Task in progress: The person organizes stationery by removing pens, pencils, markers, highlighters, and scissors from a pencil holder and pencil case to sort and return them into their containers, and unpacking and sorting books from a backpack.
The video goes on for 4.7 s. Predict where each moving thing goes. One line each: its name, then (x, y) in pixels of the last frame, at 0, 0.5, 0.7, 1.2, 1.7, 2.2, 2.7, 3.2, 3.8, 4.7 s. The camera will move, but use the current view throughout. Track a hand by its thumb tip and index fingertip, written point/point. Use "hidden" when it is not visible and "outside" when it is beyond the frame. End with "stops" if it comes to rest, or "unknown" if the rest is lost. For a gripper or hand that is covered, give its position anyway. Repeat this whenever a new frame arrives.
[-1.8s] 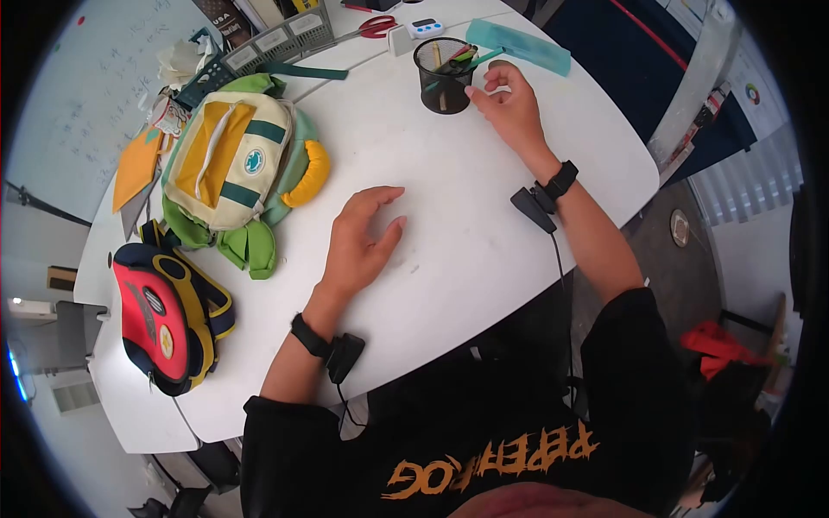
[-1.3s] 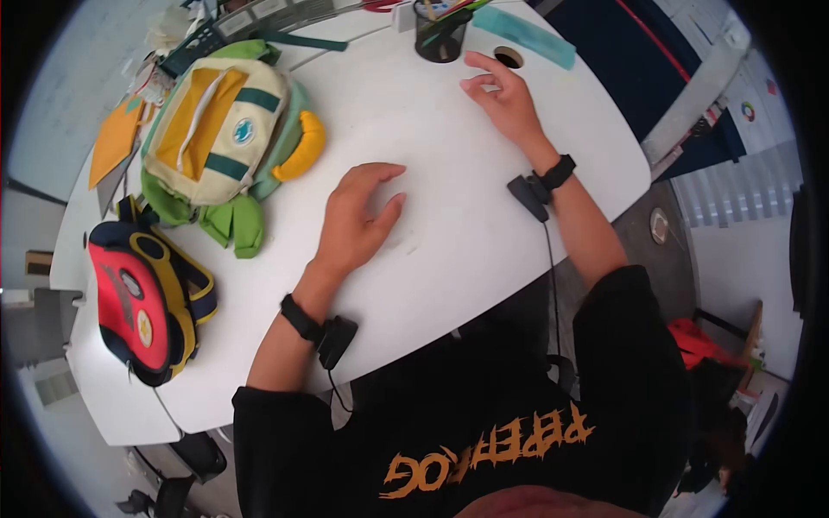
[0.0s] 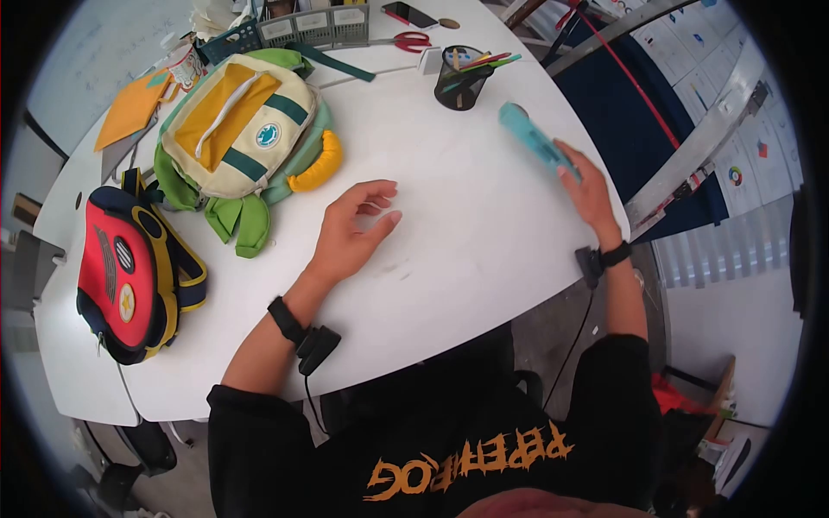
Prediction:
translucent teal pencil case: (539, 141) (392, 179) (411, 181) (422, 173) (412, 175) (419, 179) (412, 176) (397, 152) (386, 149) (416, 161)
blue-handled scissors: hidden hidden hidden (419, 183) (415, 183) (410, 183) (420, 184) (411, 205) (419, 189) (419, 194)
left hand: (397, 218)/(394, 189) (363, 184)/(328, 151) (373, 189)/(336, 153) (391, 209)/(359, 161) (388, 210)/(360, 163) (391, 212)/(366, 165) (380, 205)/(355, 165) (377, 200)/(354, 158) (371, 192)/(337, 152) (360, 200)/(368, 191)
right hand: (560, 168)/(557, 142) (428, 197)/(417, 163) (441, 187)/(439, 159) (459, 155)/(474, 150) (430, 200)/(436, 155) (435, 202)/(441, 181) (448, 191)/(438, 180) (449, 204)/(431, 197) (442, 208)/(441, 179) (441, 205)/(431, 193)

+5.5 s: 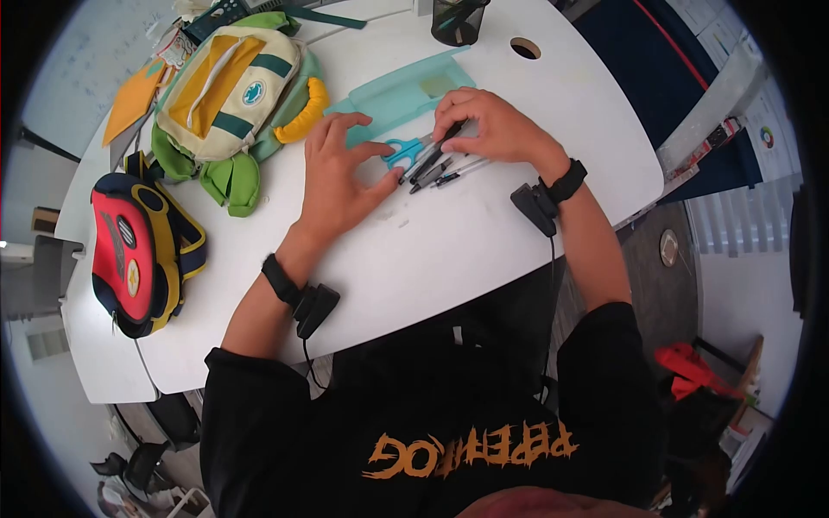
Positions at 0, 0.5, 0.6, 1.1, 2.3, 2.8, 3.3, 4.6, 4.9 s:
blue-handled scissors: (418, 148) (422, 158) (422, 155) (383, 116) (391, 120) stops
clear pen with black cap: (437, 146) (472, 54) (476, 40) (442, 68) (432, 120) stops
clear pen with black cap: (438, 168) (438, 168) (438, 168) (438, 168) (456, 155) (434, 111) (423, 106) (401, 106) (401, 106)
gray-grip retractable pen: (443, 170) (443, 170) (443, 170) (443, 170) (443, 170) (443, 170) (443, 170) (463, 156) (407, 112)
left hand: (386, 172)/(387, 152) (401, 184)/(388, 163) (402, 186)/(389, 161) (370, 145)/(350, 126) (370, 155)/(377, 131) (369, 154)/(375, 132) (372, 156)/(369, 139) (403, 173)/(401, 160) (359, 139)/(355, 129)
right hand: (450, 149)/(439, 139) (477, 67)/(475, 57) (486, 59)/(485, 53) (460, 84)/(459, 82) (477, 158)/(465, 140) (461, 120)/(450, 110) (449, 106)/(441, 98) (485, 104)/(499, 109) (505, 160)/(504, 142)

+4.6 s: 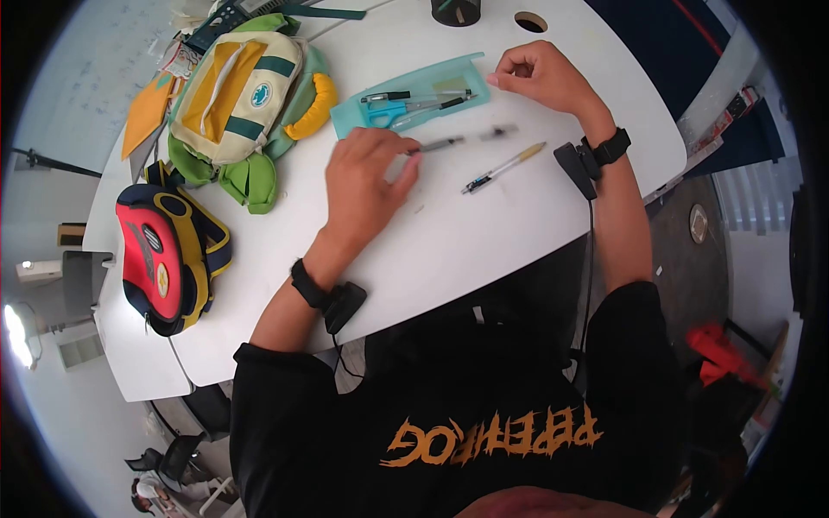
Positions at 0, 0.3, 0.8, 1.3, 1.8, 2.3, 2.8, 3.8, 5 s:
translucent teal pencil case: (412, 98) (412, 98) (412, 98) (412, 98) (412, 98) (412, 98) (412, 98) (406, 101) (478, 96)
gray-grip retractable pen: (464, 139) (403, 100) (403, 111) (388, 117) (388, 117) (388, 117) (388, 117) (388, 117) hidden
yellow and clear pen: (504, 168) (504, 168) (479, 216) (440, 192) (400, 136) (416, 129) (418, 99) (420, 98) hidden
left hand: (412, 160)/(409, 147) (366, 129)/(361, 120) (369, 130)/(373, 114) (379, 135)/(374, 110) (379, 134)/(367, 101) (361, 130)/(359, 100) (360, 130)/(359, 97) (368, 127)/(357, 101) (356, 120)/(344, 104)
right hand: (491, 83)/(506, 86) (517, 139)/(514, 120) (505, 191)/(497, 175) (472, 184)/(464, 176) (436, 131)/(437, 118) (443, 121)/(436, 111) (446, 96)/(443, 88) (474, 53)/(484, 59) (537, 120)/(523, 71)

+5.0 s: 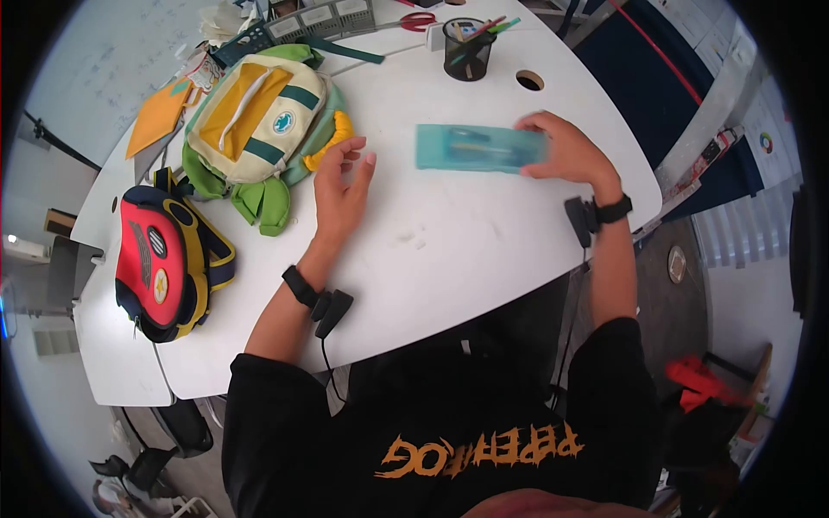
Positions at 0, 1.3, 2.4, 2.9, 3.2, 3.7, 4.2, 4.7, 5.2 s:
translucent teal pencil case: (481, 149) (551, 86) stops
black mesh pencil holder: (468, 51) (468, 51) (452, 86) (430, 124) (413, 132) (432, 114) (451, 106) (467, 100) (465, 89)
teal pencil: (500, 27) (500, 27) (447, 105) (393, 151) (378, 160) (397, 149) (413, 140) (410, 146) (403, 142)
magenta pencil: (486, 28) (486, 28) (420, 109) (388, 146) (392, 145) (404, 147) (408, 180) (399, 159) (392, 160)
yellow highlighter: hidden hidden (456, 92) (422, 145) (409, 155) (402, 162) (414, 177) stops
short light wooden pencil: hidden hidden hidden hidden hidden (414, 161) (438, 161) stops
green pencil: hidden hidden (427, 116) (421, 120) (417, 123) (411, 127) hidden hidden hidden
left hand: (372, 160)/(362, 143) (385, 171)/(379, 153) (378, 168)/(374, 151) (387, 167)/(376, 144) (401, 180)/(378, 143) (400, 186)/(386, 144) (398, 186)/(392, 151) (385, 172)/(381, 159) (383, 172)/(376, 160)
right hand: (529, 172)/(520, 128) (475, 81)/(505, 48) (457, 112)/(462, 62) (450, 142)/(425, 101) (446, 131)/(410, 114) (462, 115)/(431, 98) (481, 106)/(498, 63) (475, 119)/(497, 97) (465, 161)/(463, 153)

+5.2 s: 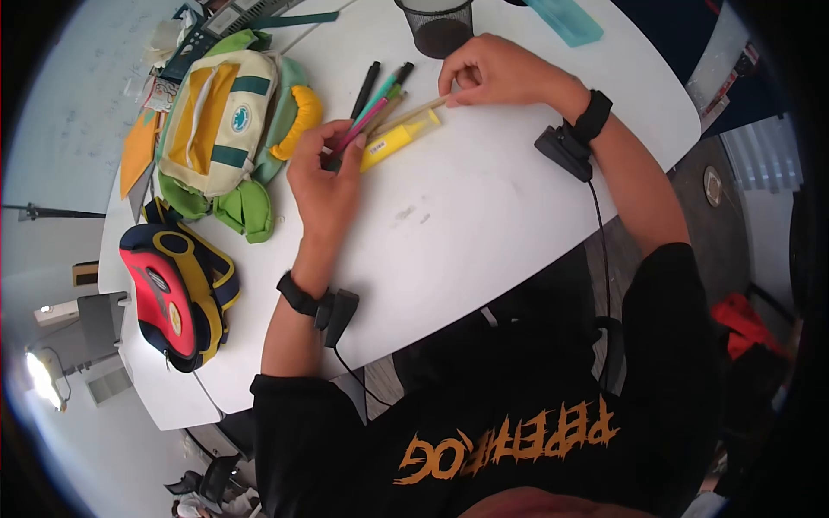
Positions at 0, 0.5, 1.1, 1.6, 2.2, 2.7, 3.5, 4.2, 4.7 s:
black mesh pencil holder: (439, 23) (439, 23) (412, 37) (380, 78) stops
teal pencil: (376, 100) (340, 93) (301, 89) (366, 86) (414, 58) (386, 45) stops
magenta pencil: (361, 126) (323, 109) (287, 141) hidden hidden (288, 183) (287, 162) (288, 156) (287, 152)
short light wooden pencil: (414, 113) outside (386, 81) stops
left hand: (359, 141)/(347, 129) (329, 132)/(320, 124) (310, 144)/(303, 137) (346, 162)/(356, 157) (345, 167)/(352, 123) (322, 154)/(334, 130) (320, 145)/(335, 130) (319, 139)/(336, 124) (323, 137)/(339, 123)
right hand: (456, 104)/(452, 95) outside (452, 14)/(436, 20) (436, 59)/(418, 48) outside/(459, 5) outside/(484, 3) (626, 353)/(653, 366) (535, 208)/(555, 211) (418, 188)/(413, 191)

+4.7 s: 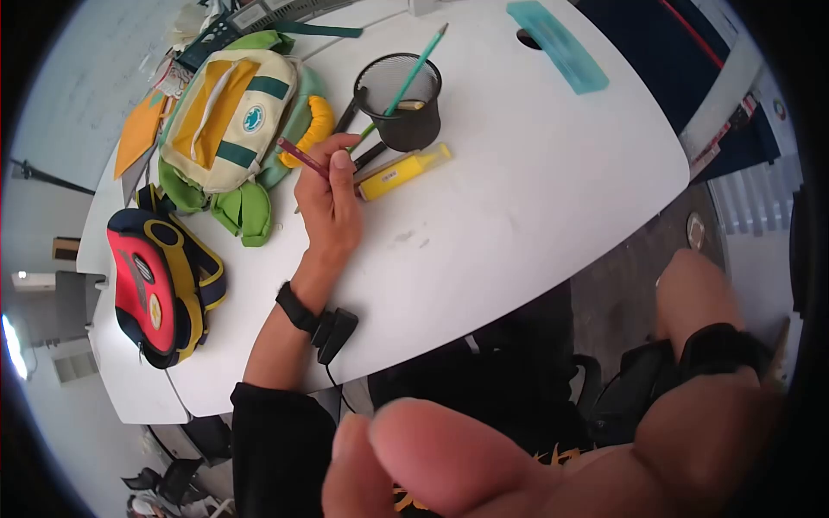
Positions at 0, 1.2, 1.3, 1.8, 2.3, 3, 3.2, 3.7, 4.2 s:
magenta pencil: (308, 161) (422, 7) (424, 23) (429, 48) stops
yellow highlighter: (403, 172) (403, 172) (409, 172) (405, 153) (366, 143) (430, 58) (410, 71) (400, 113) (400, 113)
short brown wooden pencil: (385, 164) (385, 164) (385, 164) (385, 164) (385, 164) (393, 165) (395, 155) (365, 144) (337, 86)
left hand: (341, 151)/(356, 141) (402, 187)/(388, 163) (404, 189)/(392, 166) (381, 166)/(379, 163) (344, 166)/(346, 155) (384, 176)/(378, 165) (384, 169)/(381, 160) (366, 163)/(355, 148) (335, 100)/(312, 80)
right hand: (457, 213)/(464, 214) (423, 1)/(421, 3) (427, 9)/(431, 11) (432, 50)/(448, 23) (406, 132)/(405, 103) (451, 49)/(457, 33) (433, 65)/(436, 44) (437, 58)/(438, 52) (475, 29)/(463, 33)

